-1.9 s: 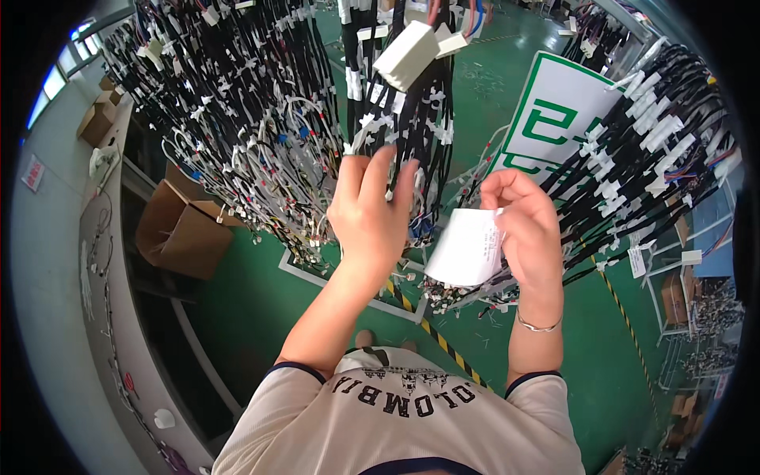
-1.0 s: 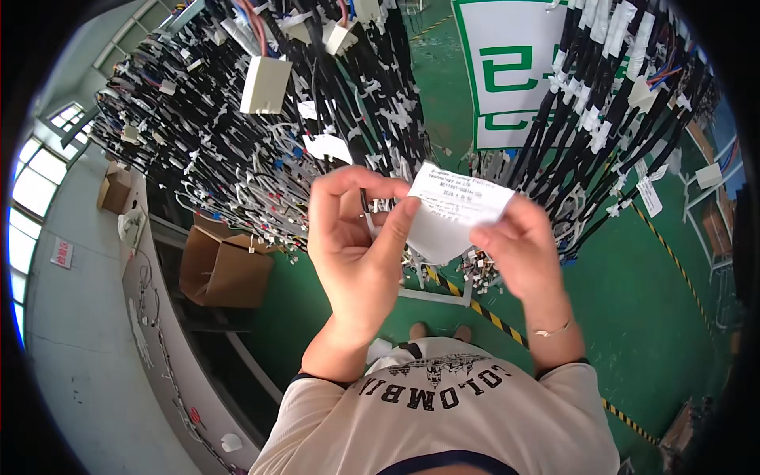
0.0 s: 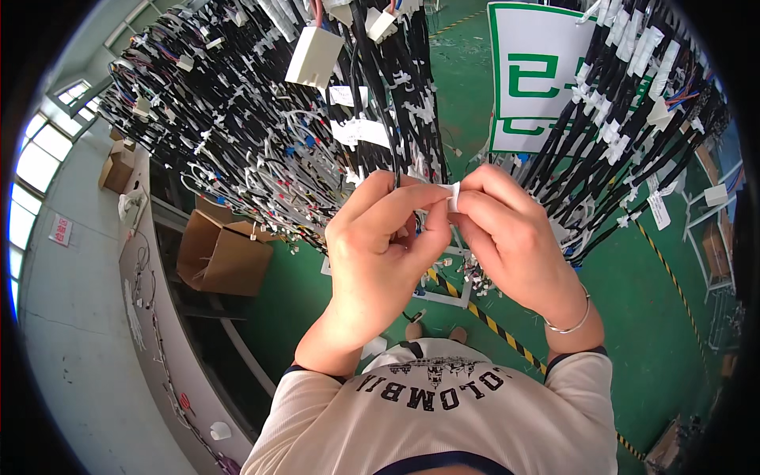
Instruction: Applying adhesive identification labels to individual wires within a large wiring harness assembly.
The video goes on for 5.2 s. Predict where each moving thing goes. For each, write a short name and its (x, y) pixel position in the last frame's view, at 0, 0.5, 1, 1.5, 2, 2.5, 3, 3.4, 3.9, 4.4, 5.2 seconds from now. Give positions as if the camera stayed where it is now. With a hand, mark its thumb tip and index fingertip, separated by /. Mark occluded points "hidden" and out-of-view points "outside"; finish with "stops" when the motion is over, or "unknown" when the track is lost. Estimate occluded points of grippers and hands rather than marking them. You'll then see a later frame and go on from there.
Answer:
short white label backing sheet: (454, 202) (483, 220) (479, 269) (497, 244) (474, 229) (476, 234) (483, 225) (501, 232) (488, 239) (482, 235) (472, 236)
white adhesive label: hidden (446, 206) (426, 218) (485, 132) (375, 126) (378, 129) (384, 134) (398, 132) (393, 132) (394, 136) (370, 136)
black harness cable: (398, 180) (377, 172) (360, 180) (366, 175) (381, 160) (388, 160) (383, 156) (383, 157) (373, 155) (363, 155) (360, 152)
left hand: (437, 212)/(442, 192) (417, 208)/(418, 197) (367, 199)/(378, 191) (347, 184)/(366, 157) (357, 177)/(388, 166) (374, 179)/(389, 165) (385, 163)/(388, 138) (384, 168)/(369, 134) (383, 166)/(363, 129) (373, 159)/(361, 123) (356, 158)/(329, 133)
right hand: (461, 219)/(460, 205) (473, 215)/(471, 198) (477, 265)/(420, 159) (512, 145)/(475, 167) (396, 110)/(428, 154) (408, 110)/(446, 162) (407, 112)/(422, 155) (423, 132)/(403, 155) (423, 129)/(409, 141) (416, 126)/(403, 146) (416, 127)/(400, 146)

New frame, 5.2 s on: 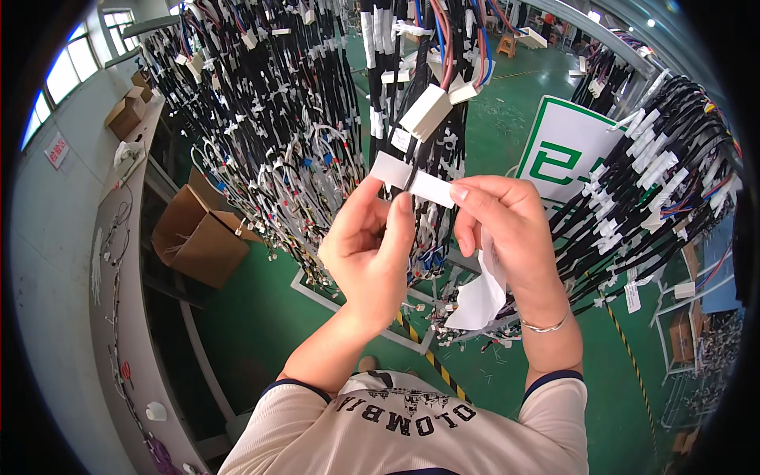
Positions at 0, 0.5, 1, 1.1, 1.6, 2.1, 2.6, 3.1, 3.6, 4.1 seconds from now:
short white label backing sheet: (481, 291) (479, 293) (477, 292) (478, 292) (482, 290) (478, 267) (497, 288) (498, 247) (442, 326) (468, 326)
white adhesive label: (413, 180) (411, 180) (422, 185) (424, 187) (430, 188) (427, 187) (404, 179) stops
black harness cable: (406, 194) (408, 188) (400, 197) (400, 197) (400, 195) (396, 209) (372, 188) (363, 189) (357, 178) hidden
black harness cable: hidden hidden hidden hidden hidden hidden hidden (426, 190) (404, 239) (431, 245)
left hand: (402, 198)/(385, 167) (402, 190)/(414, 200) (395, 196)/(395, 168) (397, 198)/(400, 169) (402, 207)/(415, 174) (404, 212)/(398, 170) (363, 205)/(349, 181) (367, 205)/(382, 195) (376, 208)/(374, 182) (383, 268)/(386, 252)
right hand: (461, 188)/(440, 198) (457, 182)/(439, 194) (452, 184)/(430, 198) (454, 184)/(431, 197) (456, 184)/(433, 193) (442, 192)/(434, 197) (491, 186)/(464, 192) (423, 197)/(433, 199) (410, 252)/(410, 252) (438, 249)/(423, 263)

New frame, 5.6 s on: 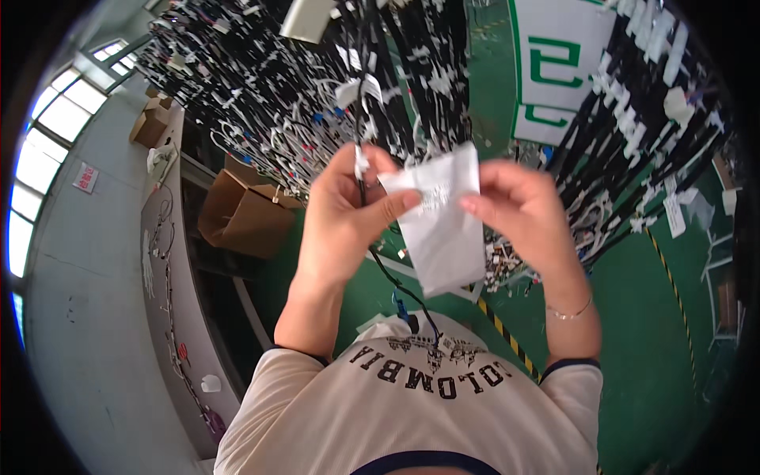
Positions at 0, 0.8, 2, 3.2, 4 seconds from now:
short white label backing sheet: (442, 221) (459, 189) (485, 195) hidden hidden
white adhesive label: hidden hidden (421, 194) (394, 95) (392, 97)
black harness cable: (360, 148) (431, 147) (356, 142) (410, 131) (398, 122)
left hand: (415, 196)/(391, 172) (448, 187)/(442, 174) (386, 177)/(387, 168) (395, 138)/(434, 142) (398, 127)/(403, 107)
right hand: (466, 197)/(463, 184) (471, 197)/(477, 186) (470, 238)/(529, 138) (409, 82)/(405, 108) (410, 79)/(419, 112)

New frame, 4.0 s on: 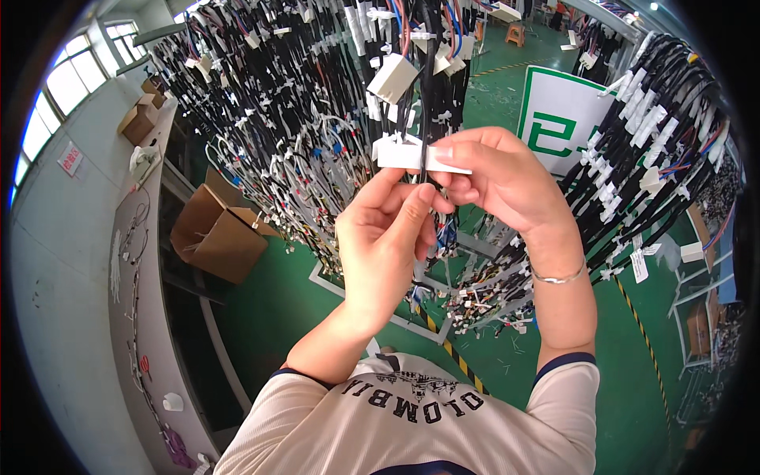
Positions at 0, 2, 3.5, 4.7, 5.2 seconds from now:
left hand: (424, 186)/(427, 167) (297, 346)/(287, 329) (180, 405)/(172, 408) (178, 406)/(180, 405) (172, 403)/(175, 403)
right hand: (443, 146)/(443, 175) (381, 304)/(368, 285) (175, 400)/(163, 395) (174, 399)/(173, 398) (170, 397)/(170, 397)

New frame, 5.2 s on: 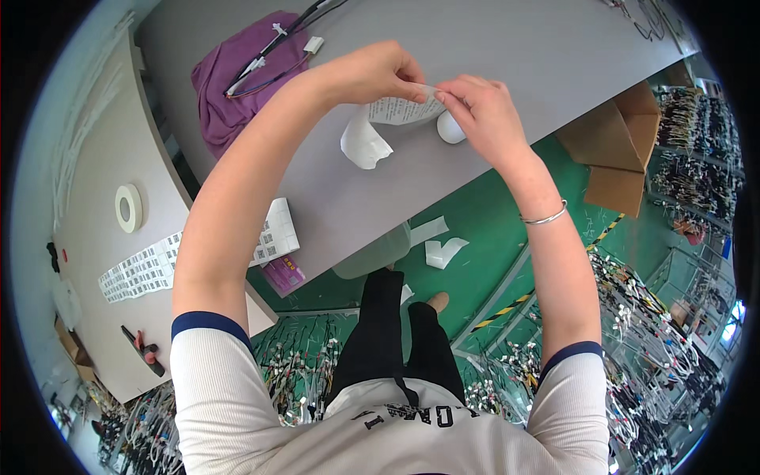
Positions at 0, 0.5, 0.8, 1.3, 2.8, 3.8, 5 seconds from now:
white label roll: (451, 126) (457, 124) (452, 129) (449, 130) (543, 400) stops
long printed label sheet: (378, 125) (380, 139) (379, 128) (366, 125) outside outside outside
left hand: (424, 100)/(415, 95) (443, 101)/(431, 93) (434, 105)/(427, 106) (409, 105)/(409, 98) outside outside outside
right hand: (444, 96)/(439, 88) (452, 97)/(448, 95) (446, 103)/(444, 102) (443, 107)/(440, 100) outside outside outside

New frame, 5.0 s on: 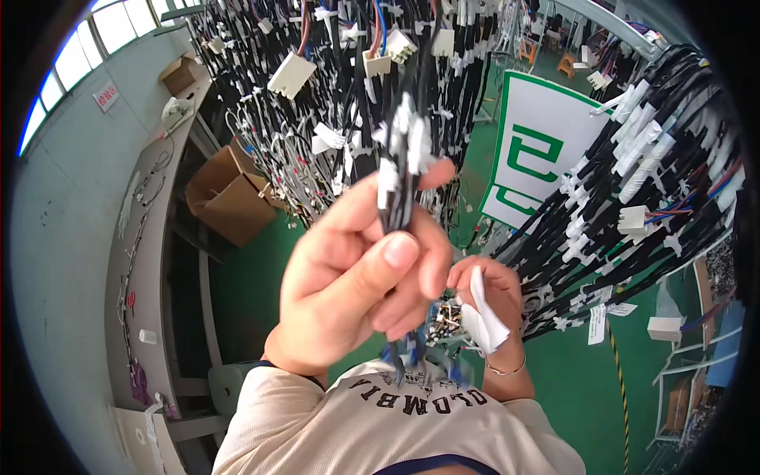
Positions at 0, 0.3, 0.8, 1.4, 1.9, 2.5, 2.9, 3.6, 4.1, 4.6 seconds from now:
long printed label sheet: (483, 315) (480, 258) (454, 239) (429, 231) (442, 244) (433, 248) (434, 248) (424, 254) (424, 258) (467, 265)
black harness cables with blue connectors: (399, 208) (392, 232) (389, 218) (381, 189) (410, 193) (417, 191) (415, 189) (404, 185) (400, 182) (365, 193)
left hand: (407, 234)/(438, 175) (380, 230)/(392, 216) (379, 223)/(376, 217) (412, 219)/(410, 189) (435, 217)/(431, 203) (433, 216)/(436, 200) (431, 214)/(434, 198) (424, 212)/(428, 192) (415, 207)/(420, 192) (369, 199)/(378, 189)
right hand: (475, 283)/(461, 280) (472, 216)/(448, 223) (438, 200)/(429, 208) (445, 216)/(451, 207) (457, 221)/(461, 210) (453, 225)/(451, 207) (452, 222)/(451, 205) (446, 220)/(445, 201) (450, 216)/(444, 199) (485, 202)/(413, 199)

